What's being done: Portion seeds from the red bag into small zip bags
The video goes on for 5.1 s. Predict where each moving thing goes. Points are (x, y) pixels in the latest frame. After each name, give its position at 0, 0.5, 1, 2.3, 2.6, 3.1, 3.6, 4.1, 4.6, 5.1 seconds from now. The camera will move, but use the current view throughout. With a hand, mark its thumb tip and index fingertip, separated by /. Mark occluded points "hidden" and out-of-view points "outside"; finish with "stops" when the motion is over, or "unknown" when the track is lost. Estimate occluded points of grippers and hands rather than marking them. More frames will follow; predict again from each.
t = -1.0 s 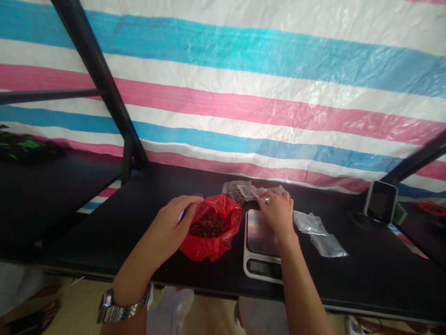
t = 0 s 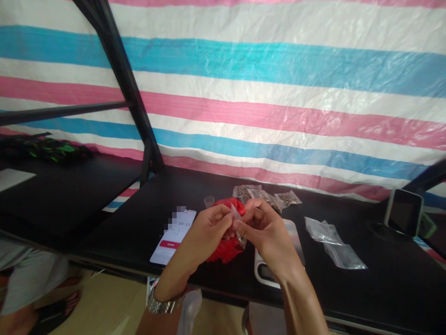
small clear zip bag: (238, 223) (238, 210) (242, 220) (224, 222) (224, 218) (227, 216) (227, 216) (304, 204) (317, 227) hidden
small clear zip bag: (274, 202) (274, 202) (274, 202) (274, 202) (274, 202) (274, 202) (274, 202) (274, 202) (274, 202) (284, 201)
left hand: (237, 214)/(234, 223) (235, 215)/(232, 227) (231, 222)/(225, 230) (219, 213)/(232, 212) (217, 213)/(226, 217) (216, 214)/(224, 215) (215, 212)/(223, 213) (207, 208)/(212, 210) stops
right hand: (232, 219)/(245, 212) (237, 211)/(240, 210) (248, 210)/(249, 219) (234, 213)/(232, 207) (228, 215)/(231, 205) (229, 217)/(227, 216) (233, 216)/(234, 224) (299, 207)/(309, 204) (323, 220)/(319, 212) (290, 202)/(292, 197)

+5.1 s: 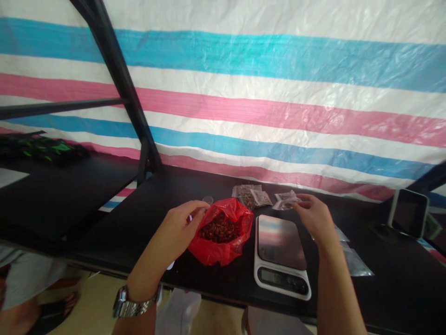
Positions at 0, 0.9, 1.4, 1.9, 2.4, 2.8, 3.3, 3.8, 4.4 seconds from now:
small clear zip bag: (285, 201) (239, 223) (238, 228) (229, 212) (228, 209) (222, 216) (223, 221) (223, 223) (221, 219)
left hand: (206, 208)/(213, 210) (245, 211)/(238, 223) (241, 218)/(237, 230) (228, 208)/(224, 219) (210, 210)/(217, 209) (216, 212)/(226, 214) (220, 210)/(231, 204) (217, 220)/(225, 219) (215, 214)/(219, 216)
right hand: (291, 202)/(293, 197) (257, 212)/(256, 212) (236, 218)/(240, 236) (247, 210)/(242, 212) (236, 211)/(237, 202) (234, 213)/(229, 206) (239, 212)/(231, 208) (236, 216)/(228, 213) (227, 225)/(219, 216)

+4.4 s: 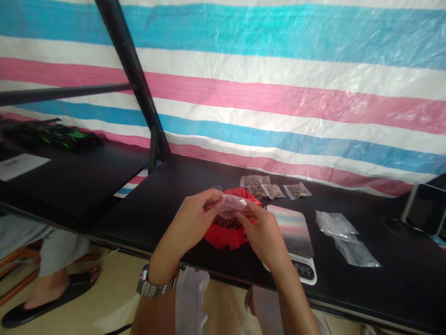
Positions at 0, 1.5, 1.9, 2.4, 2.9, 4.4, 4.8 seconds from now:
small clear zip bag: (233, 206) (336, 222) (327, 221) hidden hidden hidden hidden
small clear zip bag: (272, 191) (272, 191) (272, 191) (273, 190) (275, 189) (247, 196) (235, 206)
left hand: (226, 201)/(229, 203) (218, 199)/(219, 200) (223, 197)/(223, 199) (226, 198)/(228, 202) (223, 198)/(227, 201) (238, 198)/(239, 205) (222, 198)/(228, 198)
right hand: (236, 213)/(229, 204) (343, 227)/(355, 214) (338, 224)/(327, 213) (270, 191)/(269, 191) (276, 191)/(272, 191) (260, 196)/(262, 190) (247, 200)/(247, 196)

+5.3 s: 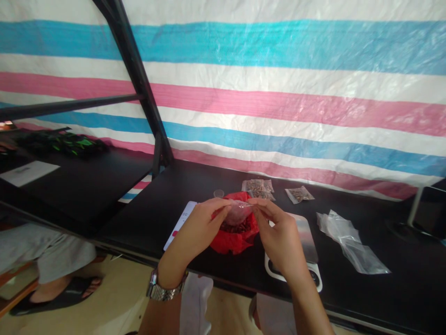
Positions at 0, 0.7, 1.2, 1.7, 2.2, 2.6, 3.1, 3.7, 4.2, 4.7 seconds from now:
small clear zip bag: (238, 212) (250, 202) (339, 225) (328, 221) hidden hidden hidden hidden hidden hidden
small clear zip bag: (260, 189) (260, 189) (260, 189) (260, 189) (257, 189) (258, 192) (265, 204) (266, 208) (264, 203) (250, 203)
left hand: (231, 207)/(239, 208) (229, 199)/(233, 192) (221, 196)/(221, 191) (218, 195)/(222, 193) (250, 208)/(261, 208) (251, 195)/(254, 203) (267, 199)/(262, 206) (267, 206)/(265, 215) (251, 208)/(251, 214) (244, 200)/(242, 209)
right hand: (252, 206)/(244, 203) (260, 203)/(262, 197) (352, 228)/(354, 220) (327, 209)/(321, 202) (259, 183)/(261, 178) (271, 195)/(275, 191) (279, 200)/(277, 197) (267, 210)/(266, 221) (270, 200)/(272, 211) (257, 194)/(250, 197)

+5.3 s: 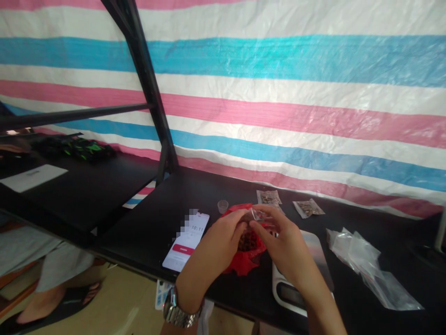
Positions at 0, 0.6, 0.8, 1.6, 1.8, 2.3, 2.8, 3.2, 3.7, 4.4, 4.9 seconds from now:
small clear zip bag: (249, 219) (248, 220) (250, 218) (246, 218) (245, 220) (246, 221) (246, 221) (250, 225) (252, 220) (348, 217) (347, 246)
left hand: (245, 220)/(255, 212) (239, 216)/(254, 211) (238, 217)/(252, 211) (235, 217)/(251, 212) (235, 221)/(251, 217) (237, 222)/(249, 213) (234, 214)/(244, 214) (234, 214)/(243, 215) (238, 207)/(241, 215) (223, 197)/(224, 199) (214, 199)/(216, 201)
right hand: (253, 221)/(249, 208) (255, 216)/(251, 208) (254, 215)/(251, 209) (247, 227)/(241, 216) (248, 222)/(241, 220) (247, 223)/(240, 223) (250, 216)/(248, 215) (253, 210)/(252, 221) (253, 212)/(250, 212) (342, 218)/(344, 213) (347, 240)/(338, 237)

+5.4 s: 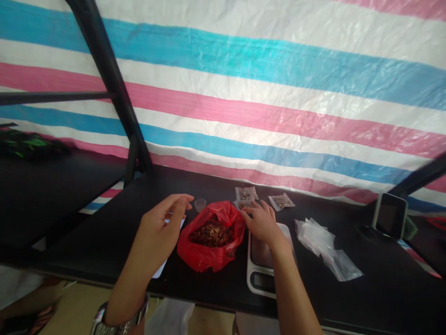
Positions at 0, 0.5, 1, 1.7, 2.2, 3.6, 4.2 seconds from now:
small clear zip bag: (246, 207) (250, 208) (230, 201) (218, 215) (217, 210) (216, 213) (217, 216)
left hand: (188, 199)/(192, 201) (193, 202)/(200, 205) (232, 218)/(231, 227) (225, 218)/(220, 234) (216, 217)/(207, 230) (203, 207)/(207, 198) (207, 211)/(213, 205)
right hand: (242, 210)/(239, 210) (253, 207)/(250, 204) (237, 210)/(231, 195) (224, 221)/(219, 222) (231, 204)/(228, 206) (225, 207)/(224, 202) (224, 210)/(225, 211)

